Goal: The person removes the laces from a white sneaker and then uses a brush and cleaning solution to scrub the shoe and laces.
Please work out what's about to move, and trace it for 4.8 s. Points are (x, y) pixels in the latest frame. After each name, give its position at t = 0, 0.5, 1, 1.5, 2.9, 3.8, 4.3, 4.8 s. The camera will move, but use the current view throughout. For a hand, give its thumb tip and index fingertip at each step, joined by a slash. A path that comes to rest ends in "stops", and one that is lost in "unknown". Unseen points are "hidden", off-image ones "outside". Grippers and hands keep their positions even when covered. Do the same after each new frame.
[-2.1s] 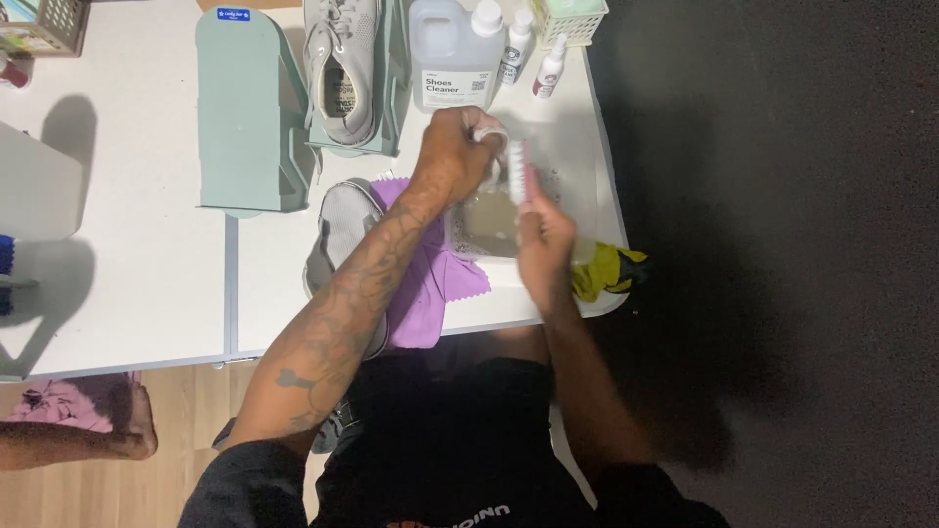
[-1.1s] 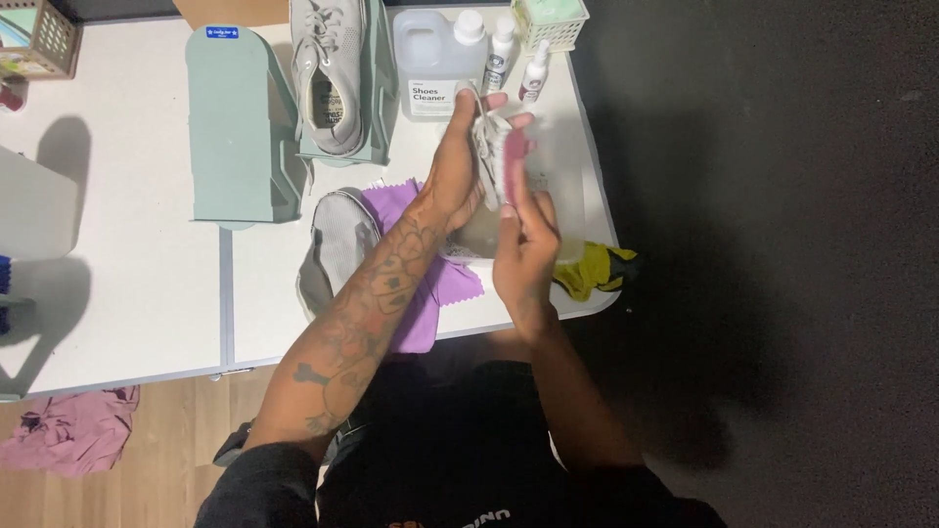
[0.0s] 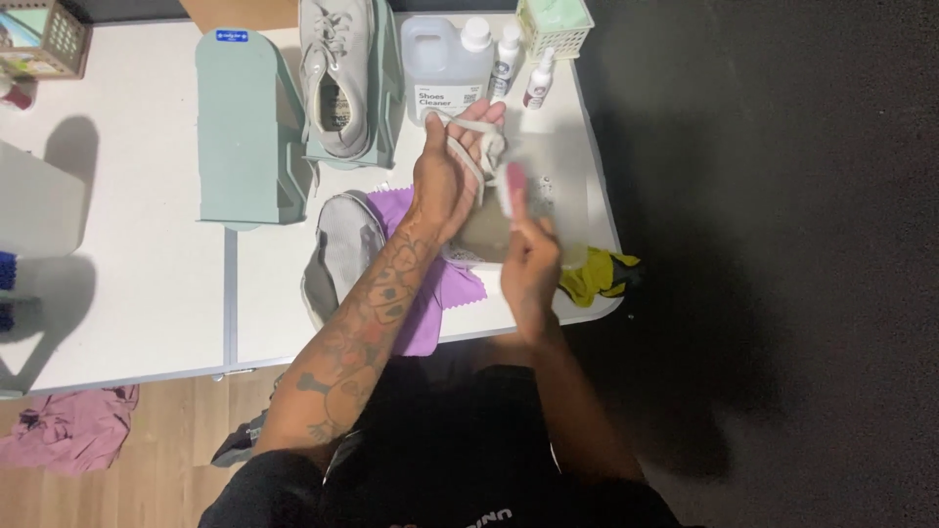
pink scrub brush: (515, 198) (557, 167) (534, 159) (536, 166) (561, 60) (552, 114) (631, 75) (576, 154)
white shoelace: (481, 148) (489, 152) (493, 168) (496, 150) (527, 164) (511, 205) (497, 165) (491, 150)
left hand: (431, 115)/(487, 99) (451, 76)/(522, 74) (500, 72)/(529, 88) (492, 49)/(521, 73) (534, 194)/(536, 160) (492, 190)/(519, 146) (478, 166)/(500, 144) (457, 110)/(503, 97)
right hand: (516, 229)/(512, 189) (553, 198)/(563, 161) (524, 196)/(528, 172) (518, 204)/(542, 168) (547, 101)/(562, 36) (547, 152)/(553, 109) (600, 127)/(620, 71) (563, 191)/(577, 157)

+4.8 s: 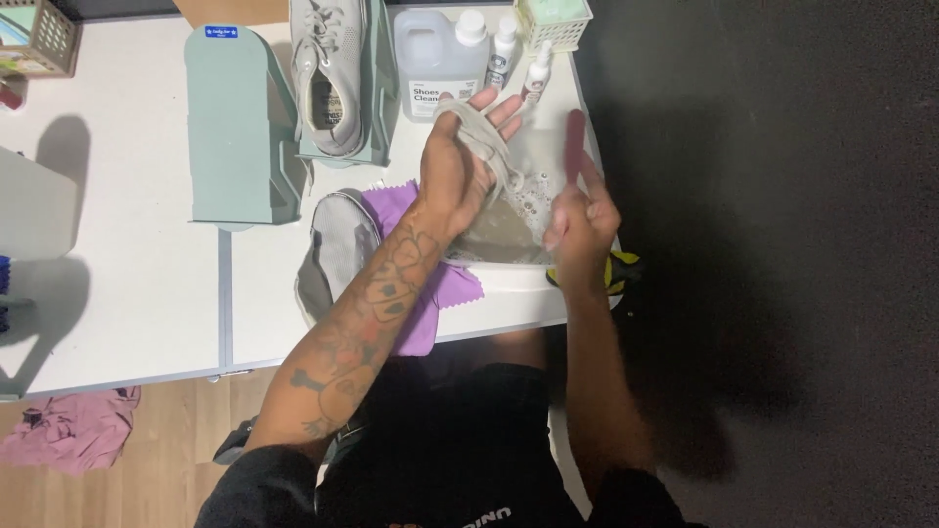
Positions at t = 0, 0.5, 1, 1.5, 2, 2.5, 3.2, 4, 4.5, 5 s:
pink scrub brush: (574, 151) (531, 183) (524, 195) (561, 193) (556, 179) (523, 143) (545, 171) (485, 194) (503, 185) (512, 179)
white shoelace: (487, 147) (482, 149) (488, 153) (498, 152) (487, 158) (497, 199) (487, 152) (466, 165) (485, 179) (485, 179)
left hand: (451, 106)/(499, 92) (452, 119)/(494, 102) (463, 124)/(503, 105) (455, 105)/(526, 111) (454, 110)/(512, 113) (497, 172)/(509, 203) (503, 148)/(506, 154) (464, 153)/(511, 154) (478, 151)/(528, 158) (464, 142)/(517, 137)
right hand: (561, 189)/(576, 153) (528, 225)/(541, 181) (529, 237)/(535, 196) (557, 222)/(562, 196) (523, 216)/(552, 180) (528, 180)/(541, 126) (541, 208)/(556, 169) (492, 237)/(492, 193) (503, 235)/(506, 196) (513, 233)/(512, 192)

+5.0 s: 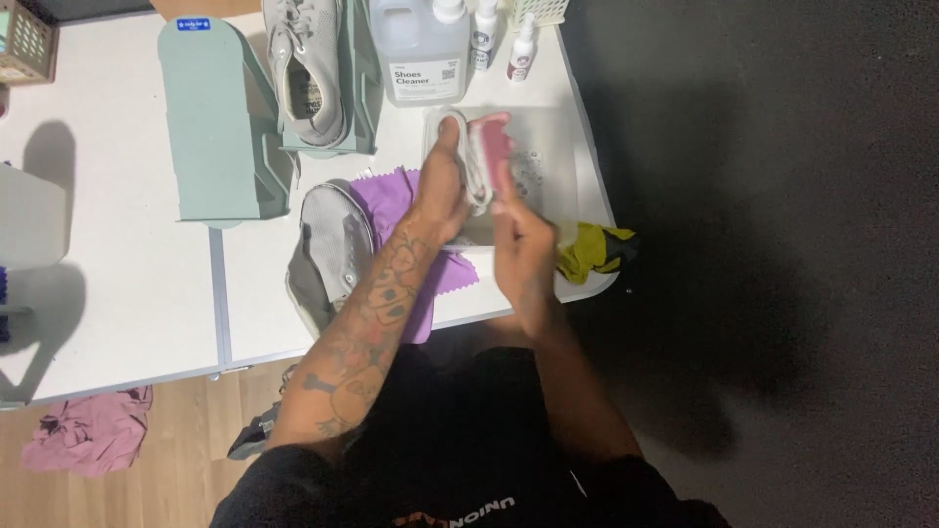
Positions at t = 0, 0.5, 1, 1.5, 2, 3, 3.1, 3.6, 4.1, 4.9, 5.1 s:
pink scrub brush: (496, 160) (537, 170) (527, 164) (548, 129) (525, 128) (479, 193) (510, 180) (527, 167) (532, 147) (521, 156) (497, 166)
white shoelace: (471, 161) (471, 156) (495, 166) (499, 190) (476, 194) (447, 157) (441, 158) (479, 186) (502, 178) (482, 165) (471, 175)
left hand: (447, 124)/(501, 117) (470, 118)/(495, 125) (506, 158)/(514, 135) (496, 186)/(513, 167) (496, 190)/(503, 178) (432, 135)/(457, 131) (424, 125)/(454, 132) (480, 186)/(486, 106) (509, 182)/(507, 151) (475, 174)/(470, 156) (476, 174)/(471, 152)
right hand: (501, 215)/(497, 173) (531, 210)/(539, 183) (499, 195)/(513, 191) (519, 172)/(527, 156) (521, 168)/(529, 131) (498, 228)/(491, 197) (521, 220)/(518, 185) (507, 190)/(527, 169) (510, 182)/(537, 144) (522, 195)/(523, 157) (505, 209)/(502, 173)

